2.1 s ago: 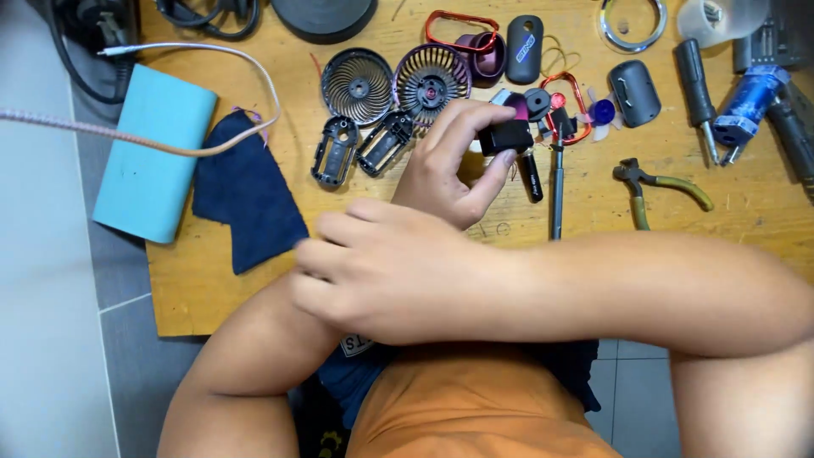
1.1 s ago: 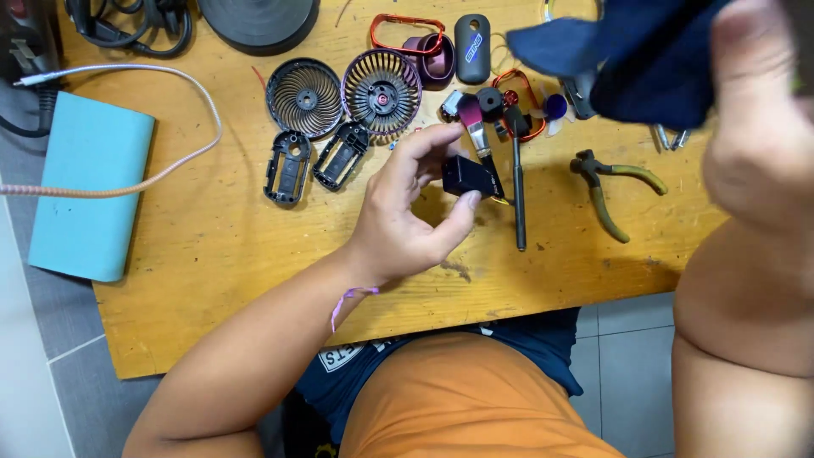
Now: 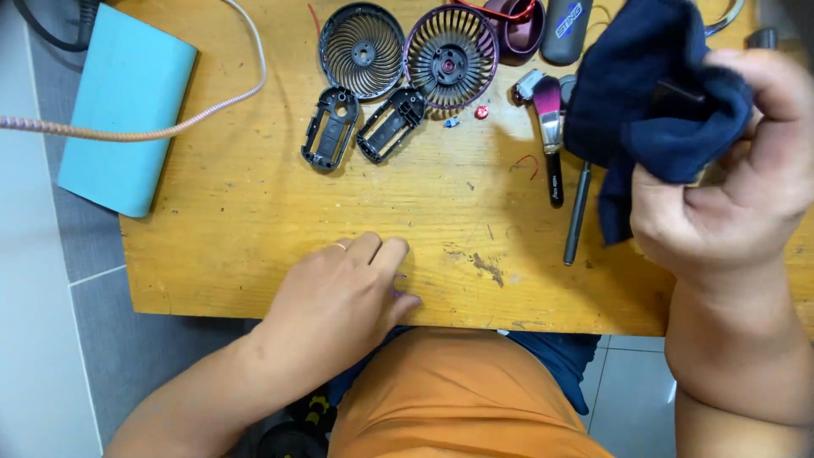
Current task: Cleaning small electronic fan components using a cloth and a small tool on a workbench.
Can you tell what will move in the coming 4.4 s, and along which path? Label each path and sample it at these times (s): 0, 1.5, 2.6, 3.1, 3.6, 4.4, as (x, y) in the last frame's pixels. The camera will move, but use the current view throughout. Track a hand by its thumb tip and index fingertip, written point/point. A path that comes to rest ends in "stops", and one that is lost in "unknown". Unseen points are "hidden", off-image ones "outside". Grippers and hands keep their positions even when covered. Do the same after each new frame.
dark navy cloth: (646, 104) (546, 178) (537, 174) (537, 153) (530, 161) (516, 163)
small black battery pack with wires: (679, 97) (570, 149) hidden hidden hidden hidden
purple ribbon scrap: (399, 285) outside stops
left hand: (417, 303)/(386, 277) (488, 170)/(521, 162) (505, 156)/(520, 135) (513, 163)/(522, 117) (522, 168)/(527, 115) (517, 173)/(528, 125)
right hand: (669, 124)/(719, 54) (573, 164)/(598, 129) (546, 163)/(543, 120) (563, 144)/(555, 111) (566, 164)/(558, 136) (564, 169)/(566, 130)

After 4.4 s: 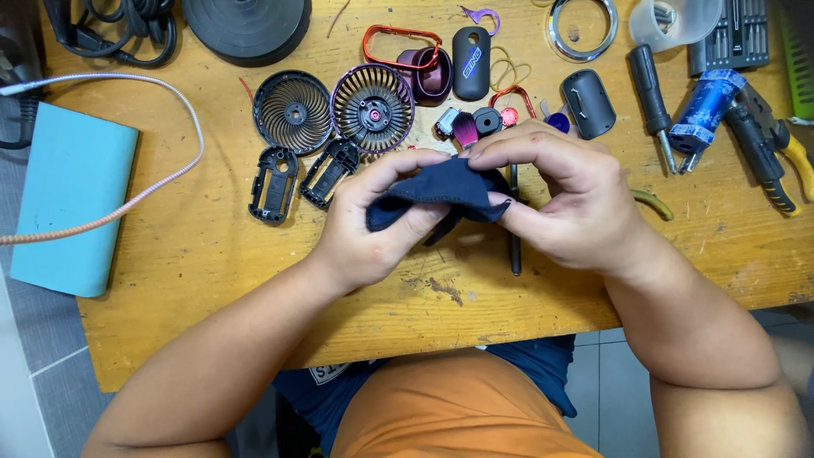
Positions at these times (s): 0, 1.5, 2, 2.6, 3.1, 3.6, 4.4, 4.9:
dark navy cloth: (439, 195) (466, 175) (450, 176) (446, 184) (453, 196) stops
left hand: (442, 203)/(444, 160) (444, 198)/(440, 169) (438, 193)/(428, 138) (431, 201)/(443, 149) (443, 200)/(447, 166) (424, 192)/(448, 155) (432, 203)/(448, 172) (438, 221)/(444, 175)
right hand: (481, 194)/(475, 161) (473, 197)/(463, 157) (471, 194)/(465, 144) (483, 179)/(467, 158) (484, 182)/(474, 169) (482, 183)/(473, 165) (478, 203)/(473, 167) (471, 226)/(471, 160)

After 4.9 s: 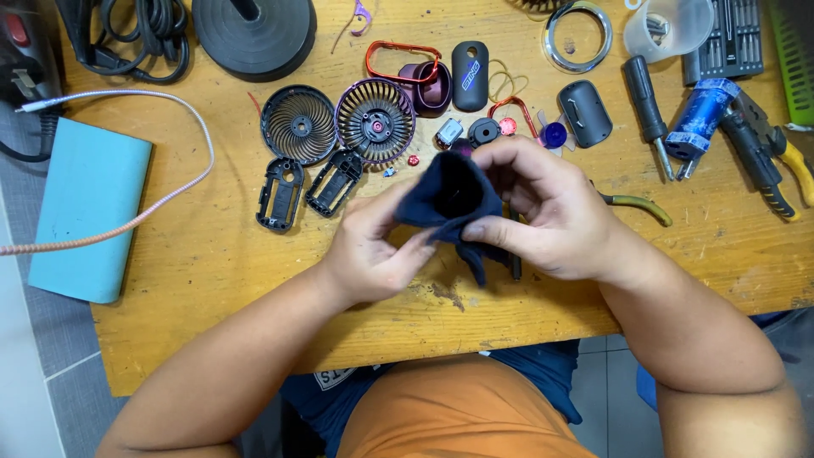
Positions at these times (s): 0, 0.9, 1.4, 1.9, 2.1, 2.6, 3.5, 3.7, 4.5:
dark navy cloth: (453, 204) (442, 199) (430, 200) (452, 202) (444, 206) (452, 207) (449, 210) (446, 206) (430, 197)
left hand: (438, 229)/(443, 184) (446, 216)/(440, 167) (439, 209)/(439, 197) (455, 227)/(449, 178) (451, 227)/(438, 188) (446, 220)/(447, 187) (449, 215)/(445, 173) (448, 216)/(444, 172) (454, 217)/(444, 184)
right hand: (470, 233)/(469, 170) (478, 203)/(459, 179) (463, 217)/(450, 185) (477, 190)/(466, 178) (478, 212)/(457, 179) (498, 209)/(459, 175) (487, 217)/(450, 172) (480, 214)/(453, 169) (471, 209)/(463, 201)

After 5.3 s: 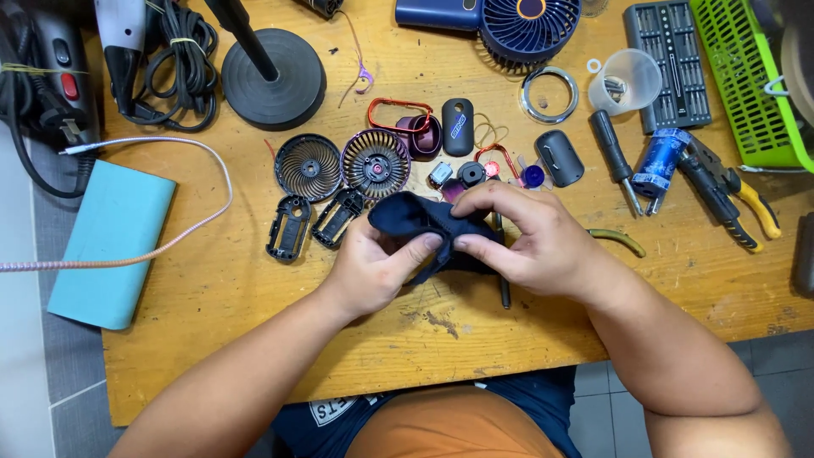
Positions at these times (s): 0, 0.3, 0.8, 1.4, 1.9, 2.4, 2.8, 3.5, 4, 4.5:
dark navy cloth: (430, 229) (435, 222) (434, 226) (428, 232) (429, 230) (432, 243) (442, 240) (438, 231) (451, 227) (447, 201)
left hand: (443, 238)/(439, 210) (435, 233)/(430, 196) (433, 228)/(435, 200) (432, 221)/(435, 227) (434, 233)/(437, 188) (429, 259)/(443, 208) (434, 244)/(449, 200) (424, 227)/(438, 200) (404, 242)/(404, 197) (425, 240)/(425, 214)
right hand: (460, 237)/(452, 215) (461, 231)/(462, 197) (459, 235)/(457, 203) (457, 241)/(445, 199) (459, 233)/(437, 202) (461, 239)/(450, 207) (462, 227)/(455, 206) (481, 237)/(450, 226) (472, 216)/(460, 192) (473, 217)/(475, 174)

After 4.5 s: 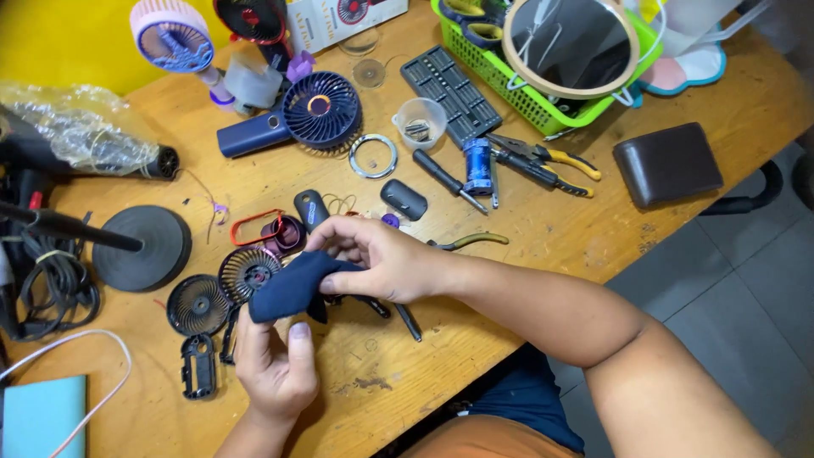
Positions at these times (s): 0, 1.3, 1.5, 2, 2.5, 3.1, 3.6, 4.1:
dark navy cloth: (298, 286) (282, 311) (275, 309) (264, 329) (265, 330) (264, 320) stops
left hand: (296, 325)/(290, 303) (309, 317)/(310, 314) (301, 318)/(307, 323) (305, 321)/(305, 303) (317, 329)/(316, 313) (300, 321)/(304, 310) (296, 319)/(302, 309) (295, 320)/(299, 304)
right hand: (321, 289)/(308, 255) (314, 306)/(291, 292) (319, 302)/(294, 299) (310, 329)/(281, 318) (313, 325)/(290, 318) (315, 331)/(289, 326) stops

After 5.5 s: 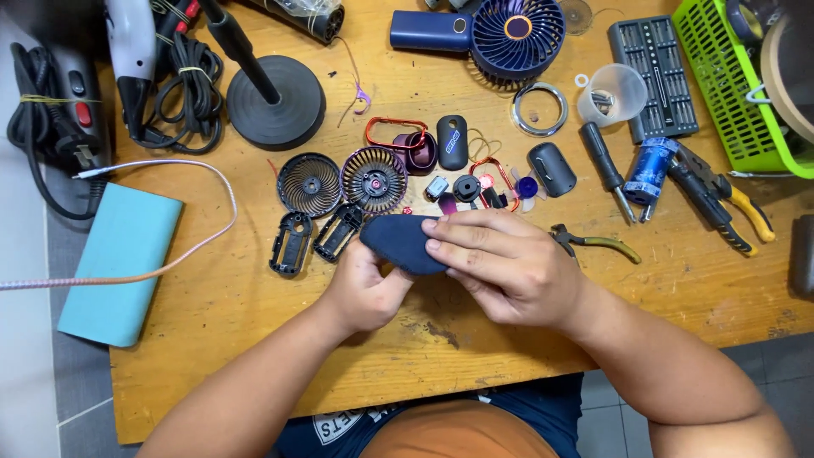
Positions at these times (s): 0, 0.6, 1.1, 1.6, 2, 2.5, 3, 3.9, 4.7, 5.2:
dark navy cloth: (402, 242) (423, 225) (412, 233) (413, 231) (484, 219) (441, 222) (433, 232) (424, 233) (429, 226) (419, 222)
left hand: (428, 250)/(437, 241) (413, 237)/(426, 229) (430, 244)/(442, 237) (422, 249)/(435, 217) (411, 239)/(423, 215) (414, 241)/(424, 229) (413, 242)/(433, 221) (414, 246)/(431, 213) (432, 250)/(436, 216) (421, 243)/(422, 197)
right hand: (447, 264)/(427, 251) (457, 255)/(435, 246) (446, 264)/(425, 253) (466, 249)/(448, 226) (518, 191)/(498, 187) (481, 238)/(465, 236) (465, 258)/(449, 253) (458, 271)/(440, 257) (473, 240)/(454, 234) (457, 254)/(440, 243)

